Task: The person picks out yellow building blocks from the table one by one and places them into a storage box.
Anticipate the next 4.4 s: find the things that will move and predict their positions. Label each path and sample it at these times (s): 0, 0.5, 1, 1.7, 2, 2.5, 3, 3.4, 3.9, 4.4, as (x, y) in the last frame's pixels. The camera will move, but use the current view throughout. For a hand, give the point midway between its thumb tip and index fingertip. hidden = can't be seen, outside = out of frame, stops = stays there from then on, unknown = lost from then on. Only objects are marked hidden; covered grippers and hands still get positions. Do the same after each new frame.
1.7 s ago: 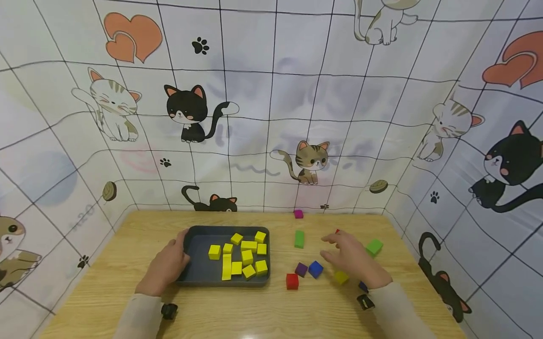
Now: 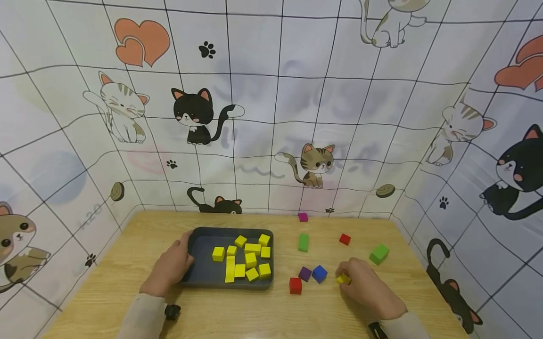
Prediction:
small yellow block: (343, 280) (342, 279) (341, 275) (319, 266) (302, 263) (266, 262) (231, 266) (214, 272) stops
right hand: (341, 283) (341, 282) (339, 278) (318, 271) (300, 268) (264, 266) (231, 270) (214, 274) (214, 272) (224, 269)

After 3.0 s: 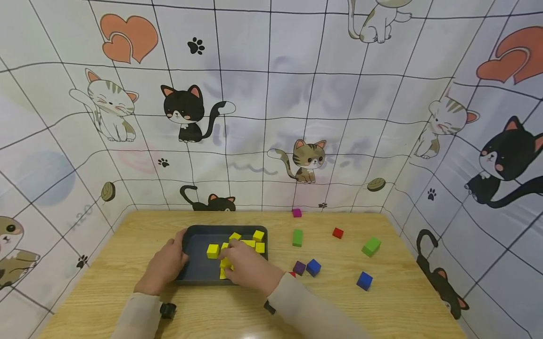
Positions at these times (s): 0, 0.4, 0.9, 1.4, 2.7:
small yellow block: (226, 263) (208, 270) stops
right hand: (225, 267) (209, 271) (209, 269) (218, 266) (320, 251)

